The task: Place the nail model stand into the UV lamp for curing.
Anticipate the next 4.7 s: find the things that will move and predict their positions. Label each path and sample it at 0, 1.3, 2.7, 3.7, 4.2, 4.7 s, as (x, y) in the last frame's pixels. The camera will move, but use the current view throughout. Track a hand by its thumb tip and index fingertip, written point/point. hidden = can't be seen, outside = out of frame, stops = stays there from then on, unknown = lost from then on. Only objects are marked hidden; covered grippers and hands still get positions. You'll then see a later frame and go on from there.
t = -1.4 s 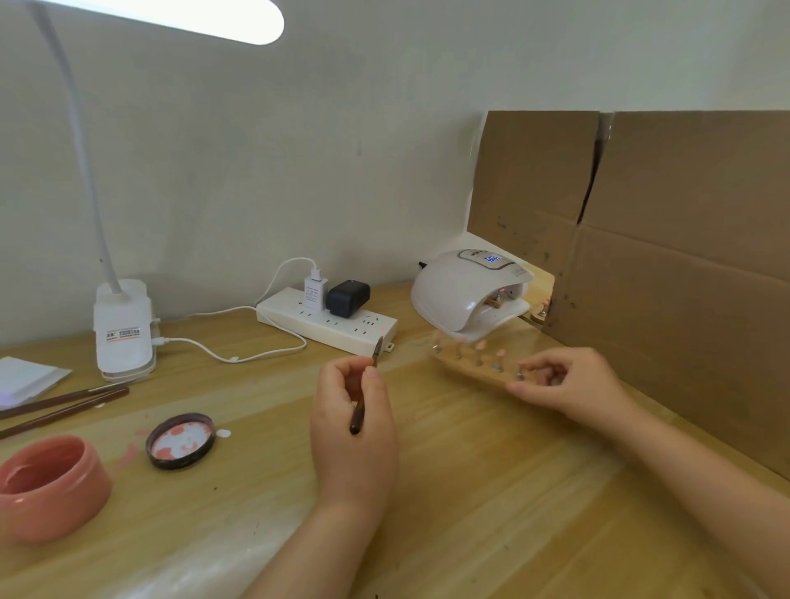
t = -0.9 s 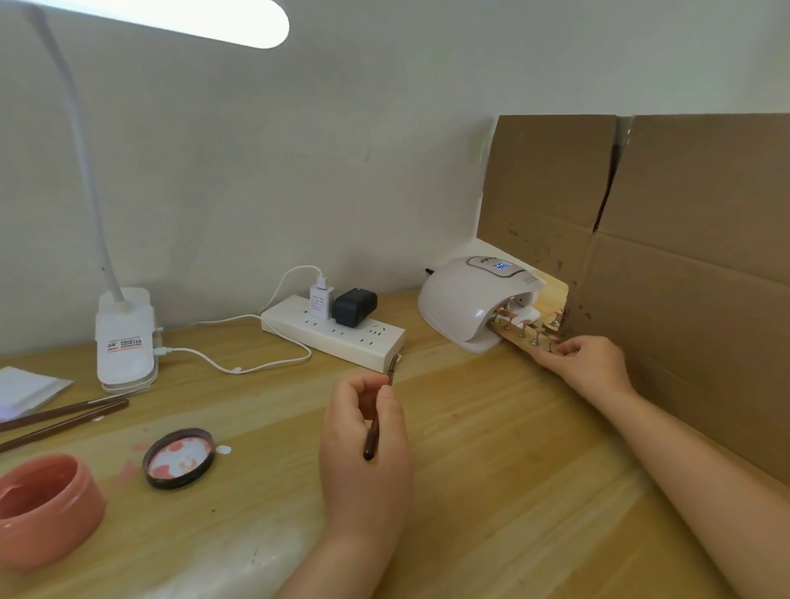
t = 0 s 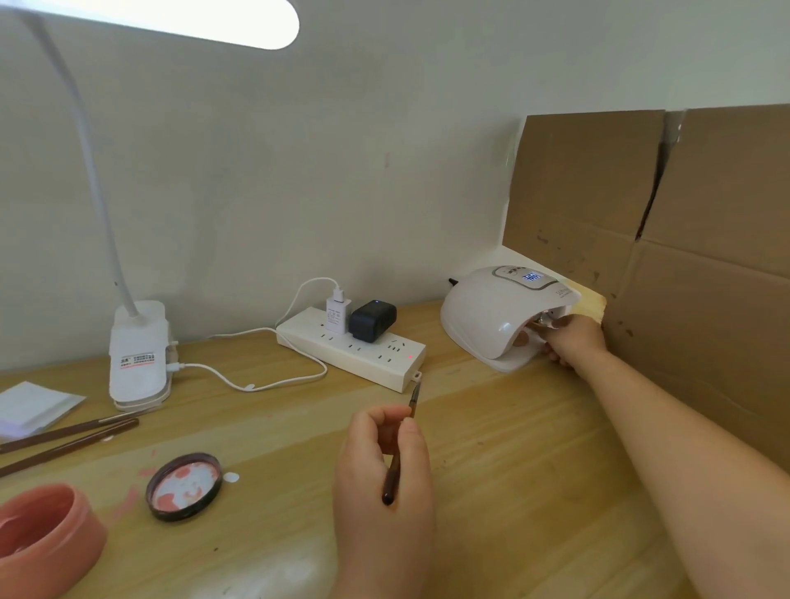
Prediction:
brown-handled nail brush: (400, 451) (400, 446) (392, 445) outside outside outside
wooden nail stand with pink tips: (547, 321) (566, 362) (580, 345) hidden hidden hidden
left hand: (404, 414)/(417, 415) (410, 419)/(421, 417) (398, 425)/(406, 413) outside unknown
right hand: (537, 326)/(544, 335) (551, 392)/(559, 402) (523, 273)/(512, 277) outside outside outside

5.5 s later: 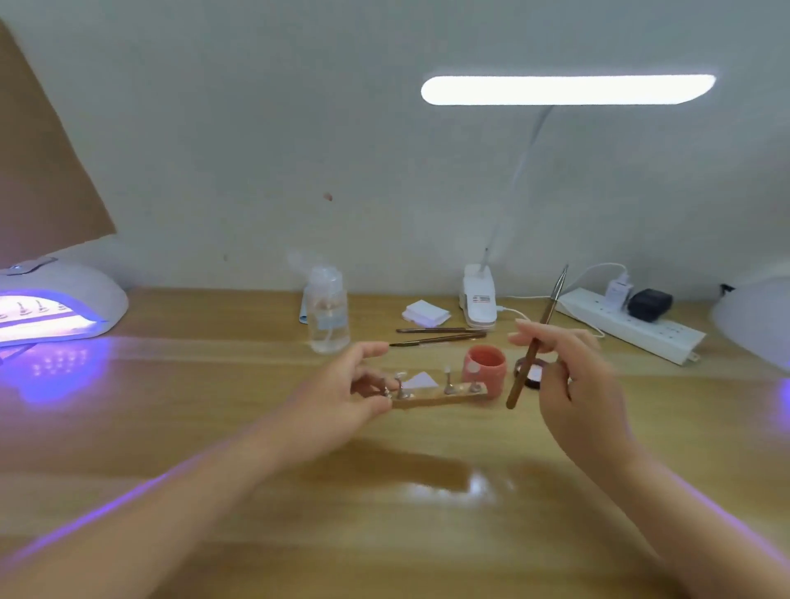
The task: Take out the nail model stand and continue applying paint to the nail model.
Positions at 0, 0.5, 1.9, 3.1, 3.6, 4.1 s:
brown-handled nail brush: (537, 338) (570, 331) (446, 301) (431, 307) (411, 323) (398, 331)
wooden nail stand with clear tips: (432, 395) (498, 442) (499, 439) (498, 424) stops
nail tip on metal holder: hidden (547, 431) (543, 426) (531, 407) stops
left hand: (386, 400)/(390, 346) (472, 441)/(454, 368) (458, 285)/(449, 299) (442, 289)/(444, 309) (412, 313)/(420, 325) (401, 319)/(408, 337)
right hand: (555, 365)/(516, 320) (584, 373)/(554, 311) (526, 449)/(529, 427) (524, 417)/(525, 410) (522, 411)/(530, 419) (525, 412)/(530, 417)

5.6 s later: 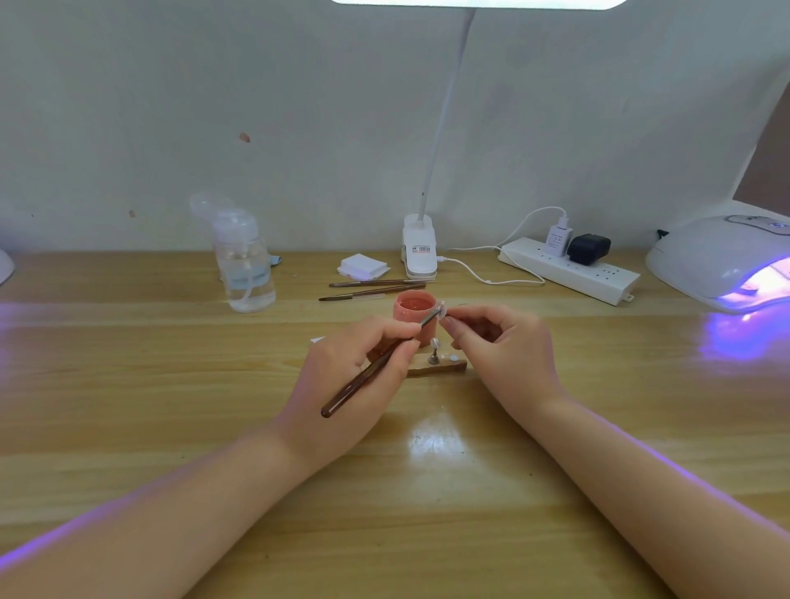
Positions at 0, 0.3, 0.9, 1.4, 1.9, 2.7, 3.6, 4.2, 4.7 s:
brown-handled nail brush: (381, 361) (374, 360) (379, 354) (379, 357) (378, 348) (375, 368) (371, 357) (370, 349) (380, 353)
left hand: (409, 344)/(423, 329) (403, 340)/(418, 329) (410, 339)/(427, 318) (412, 343)/(427, 320) (412, 335)/(423, 309) (401, 345)/(419, 338) (396, 333)/(420, 329) (393, 325)/(417, 325) (401, 338)/(422, 327)

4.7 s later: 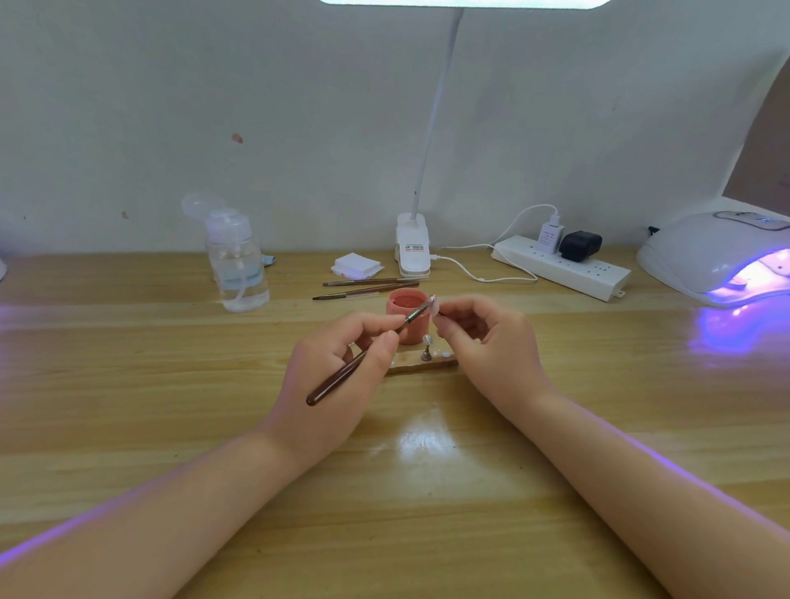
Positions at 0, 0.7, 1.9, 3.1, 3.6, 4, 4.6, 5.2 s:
brown-handled nail brush: (372, 350) (360, 357) (347, 247) (323, 268) (363, 320) (374, 340) (375, 353) (373, 350)
left hand: (392, 335)/(413, 324) (385, 335)/(404, 329) (367, 246)/(373, 264) (334, 257)/(339, 269) (383, 308)/(400, 301) (395, 329)/(415, 317) (397, 337)/(415, 332) (393, 333)/(410, 331)

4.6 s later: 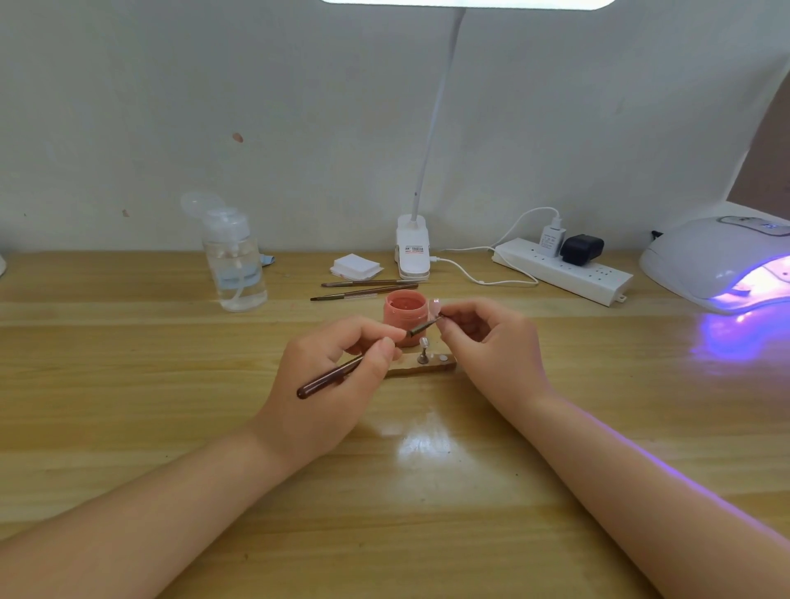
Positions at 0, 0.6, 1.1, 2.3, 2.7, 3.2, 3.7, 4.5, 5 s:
brown-handled nail brush: (369, 356) (367, 353) (362, 343) (361, 348) (366, 353) (353, 294) (400, 260) (322, 252) (332, 265)
left hand: (392, 339)/(410, 334) (387, 335)/(405, 334) (377, 325)/(402, 324) (387, 332)/(403, 326) (386, 339)/(409, 332) (377, 286)/(393, 290) (412, 268)/(405, 278) (327, 256)/(344, 263) (347, 250)/(363, 255)

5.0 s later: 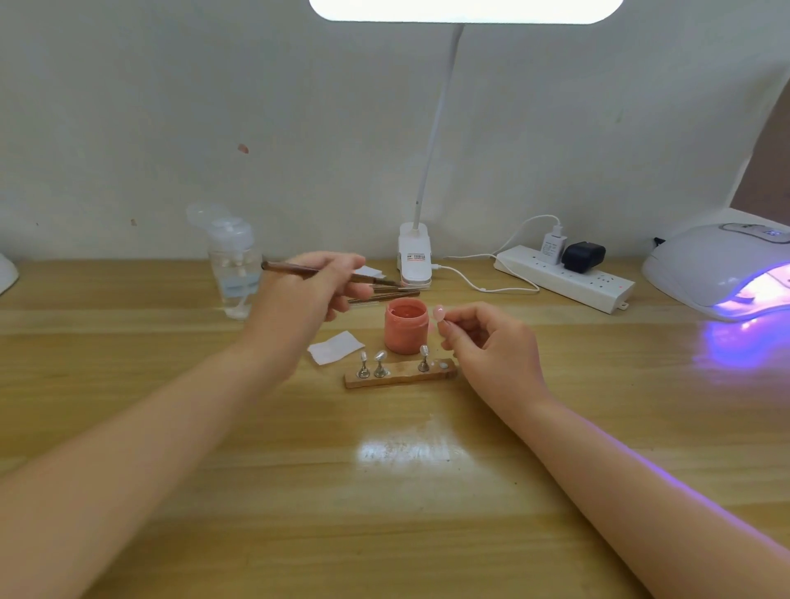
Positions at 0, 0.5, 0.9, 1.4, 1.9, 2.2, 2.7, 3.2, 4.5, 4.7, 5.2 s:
brown-handled nail brush: (333, 274) (384, 356) (386, 364) (380, 371) (371, 370) (378, 363) (378, 362) (365, 359) (372, 360) (364, 353) (380, 359)
left hand: (348, 259)/(364, 265) (397, 346)/(418, 320) (402, 354)/(421, 336) (394, 355)/(416, 343) (385, 352)/(412, 342) (392, 348)/(417, 334) (392, 347)/(416, 333) (378, 342)/(403, 338) (389, 344)/(410, 333) (376, 332)/(402, 324) (403, 345)/(422, 332)

